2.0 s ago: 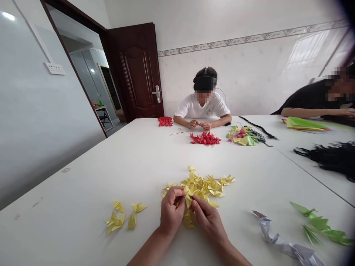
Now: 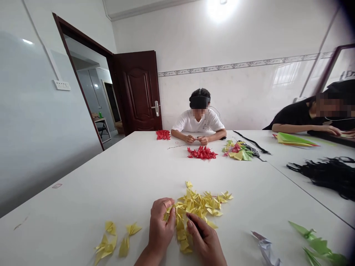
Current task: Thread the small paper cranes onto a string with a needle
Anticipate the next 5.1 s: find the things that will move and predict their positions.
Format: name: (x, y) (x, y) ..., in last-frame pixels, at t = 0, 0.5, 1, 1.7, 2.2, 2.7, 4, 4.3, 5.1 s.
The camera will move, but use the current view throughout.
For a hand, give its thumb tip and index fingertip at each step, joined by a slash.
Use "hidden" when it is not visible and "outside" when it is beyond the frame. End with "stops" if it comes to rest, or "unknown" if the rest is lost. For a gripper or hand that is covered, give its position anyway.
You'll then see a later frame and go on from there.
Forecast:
black thread snips: (191, 220) (194, 222) (192, 219) (199, 223) (200, 223) (195, 219) (194, 223) stops
yellow paper crane: (170, 210) (164, 215) (164, 215) hidden hidden hidden hidden hidden hidden
yellow paper crane: (133, 230) (135, 227) (138, 224) (187, 215) (190, 218) (184, 211) (181, 210) (180, 210) (177, 207)
left hand: (172, 209)/(174, 204) (150, 211)/(151, 202) (134, 222)/(140, 209) (187, 221)/(181, 201) (187, 220)/(189, 210) (183, 210)/(181, 203) (183, 211)/(183, 206) (182, 210)/(181, 205) (173, 207)/(176, 201)
right hand: (188, 223)/(184, 216) (189, 222)/(186, 216) (189, 221)/(185, 215) (191, 221)/(191, 213) (192, 221)/(192, 227) (194, 219)/(188, 216) (188, 223)/(183, 225) (189, 223)/(183, 221) (189, 222)/(185, 219)

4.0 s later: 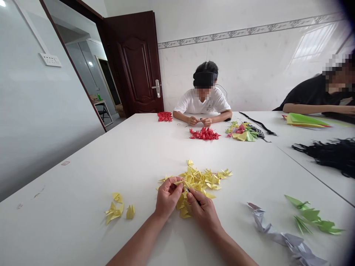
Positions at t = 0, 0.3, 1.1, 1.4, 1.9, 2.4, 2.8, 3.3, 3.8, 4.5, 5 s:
black thread snips: (192, 194) (191, 193) (191, 194) (192, 193) (193, 193) (192, 193) (194, 191) (201, 195) (200, 193) (194, 194) (192, 197)
yellow paper crane: (130, 213) (130, 213) (130, 213) (130, 213) (132, 210) (168, 185) (179, 180) (187, 191) (188, 187) (181, 190) (181, 188)
left hand: (183, 184)/(183, 180) (182, 183)/(182, 180) (174, 181)/(176, 175) (170, 181)/(173, 177) (136, 207)/(139, 197) (170, 186)/(167, 177) (177, 180)/(174, 174) (185, 194)/(187, 181) (185, 193)/(188, 182) (181, 188)/(179, 175) (182, 188)/(181, 177)
right hand: (187, 194)/(183, 196) (188, 194)/(183, 192) (188, 193)/(184, 191) (188, 192)/(185, 190) (188, 194)/(186, 190) (188, 193)/(186, 190) (191, 192)/(188, 188) (190, 193)/(189, 190) (193, 190)/(189, 193) (189, 195)/(188, 189) (188, 194)/(185, 189)

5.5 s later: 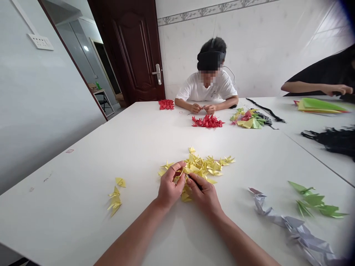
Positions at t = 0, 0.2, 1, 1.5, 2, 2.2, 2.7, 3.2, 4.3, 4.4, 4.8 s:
black thread snips: (194, 181) (194, 181) (194, 177) (194, 177) (193, 178) (192, 179) (191, 180) (191, 180) (195, 178) (205, 176) (201, 176)
yellow paper crane: (120, 182) (120, 182) (120, 182) (120, 182) (120, 182) (120, 182) (127, 174) (127, 167) (134, 155) (173, 163) (192, 176)
yellow paper crane: (115, 194) (115, 194) (115, 194) (115, 194) (115, 194) (109, 204) (120, 188) (129, 175) (128, 171) stops
left hand: (183, 174)/(184, 164) (183, 175)/(184, 165) (179, 171)/(183, 167) (176, 171)/(181, 167) (110, 186)/(109, 177) (114, 198)/(107, 186) (131, 171)/(127, 163) (125, 159)/(120, 156) (138, 156)/(132, 152) (166, 162)/(164, 158) (187, 179)/(194, 175)
right hand: (188, 180)/(185, 175) (189, 180)/(185, 175) (189, 177)/(186, 173) (188, 177)/(185, 173) (188, 180)/(187, 175) (187, 181)/(188, 176) (186, 181)/(185, 176) (187, 180)/(186, 176) (190, 176)/(188, 172) (196, 173)/(193, 168) (195, 173)/(195, 183)

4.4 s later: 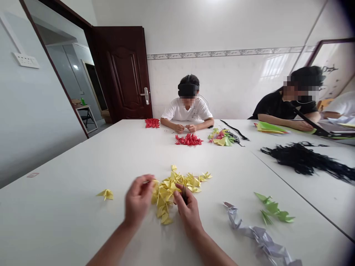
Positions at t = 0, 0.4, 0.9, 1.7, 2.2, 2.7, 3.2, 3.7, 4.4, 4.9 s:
black thread snips: (184, 194) (180, 194) (181, 193) (174, 197) (170, 198) (172, 199) (173, 199) (174, 198) (174, 195) (174, 193)
yellow paper crane: (154, 183) (172, 195) (173, 192) (166, 194) (165, 198) (167, 194) (164, 192) hidden hidden hidden
yellow paper crane: (105, 194) (105, 194) (105, 194) (105, 194) (105, 194) (105, 194) (105, 194) (107, 199) (125, 190) (152, 180)
left hand: (146, 182)/(145, 178) (166, 199)/(172, 194) (169, 195)/(172, 190) (163, 189)/(164, 183) (162, 192)/(166, 185) (161, 193)/(167, 186) (158, 194)/(164, 188) (111, 196)/(112, 188) (124, 191)/(124, 189) (148, 178)/(148, 178)
right hand: (174, 192)/(173, 187) (174, 192)/(174, 203) (174, 192)/(174, 201) (170, 196)/(168, 195) (168, 199)/(166, 198) (167, 200)/(167, 197) (168, 202)/(170, 198) (171, 196)/(170, 194) stops

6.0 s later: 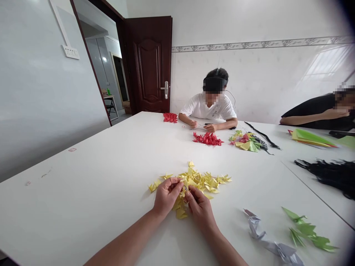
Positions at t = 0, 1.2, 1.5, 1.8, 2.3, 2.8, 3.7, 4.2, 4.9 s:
yellow paper crane: (184, 185) (166, 176) (166, 180) (166, 180) hidden hidden hidden hidden hidden
yellow paper crane: (155, 185) (155, 185) (155, 185) (156, 188) (167, 180) (177, 186) stops
left hand: (183, 184)/(183, 183) (165, 175)/(168, 171) (156, 173)/(161, 170) (152, 190)/(153, 183) (167, 182)/(167, 171) (176, 190)/(181, 175) (174, 190)/(184, 174) stops
right hand: (186, 193)/(184, 191) (187, 191)/(186, 189) (187, 191)/(186, 189) (187, 191)/(186, 190) (186, 192)/(184, 190) (185, 193)/(181, 192) (183, 195)/(180, 203) (183, 197)/(180, 202) (183, 196)/(179, 196)

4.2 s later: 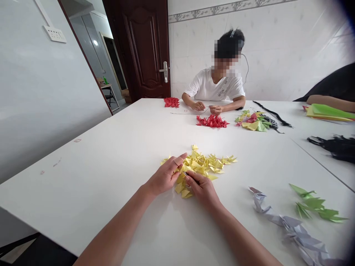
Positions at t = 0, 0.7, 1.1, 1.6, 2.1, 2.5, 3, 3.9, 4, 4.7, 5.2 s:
black thread snips: (190, 176) (190, 175) (189, 177) (189, 177) (190, 177) (204, 178) (239, 149) (201, 144) (198, 145) (203, 144) (202, 146)
pile of yellow paper cranes: (199, 167) (199, 167) (199, 167) (199, 167) (199, 167) (199, 167) (190, 168) (187, 163) stops
yellow paper crane: (181, 170) (182, 169) (182, 172) (183, 170) (181, 168) (168, 164) hidden hidden hidden hidden hidden
left hand: (177, 172)/(187, 156) (177, 172)/(186, 155) (178, 172)/(187, 156) (177, 172)/(187, 156) (175, 169)/(184, 154) (162, 155)/(161, 148) (165, 149)/(169, 150) (193, 139)/(199, 142) (192, 138)/(199, 143) (195, 143)/(200, 147) (193, 149)/(197, 149)
right hand: (186, 177)/(184, 182) (186, 177)/(183, 177) (186, 178)/(182, 181) (186, 178)/(184, 184) (185, 178)/(183, 176) (197, 173)/(192, 172) (231, 143)/(231, 146) (196, 141)/(195, 142) (193, 141)/(191, 142) (196, 141)/(194, 140) (194, 143)/(194, 145)

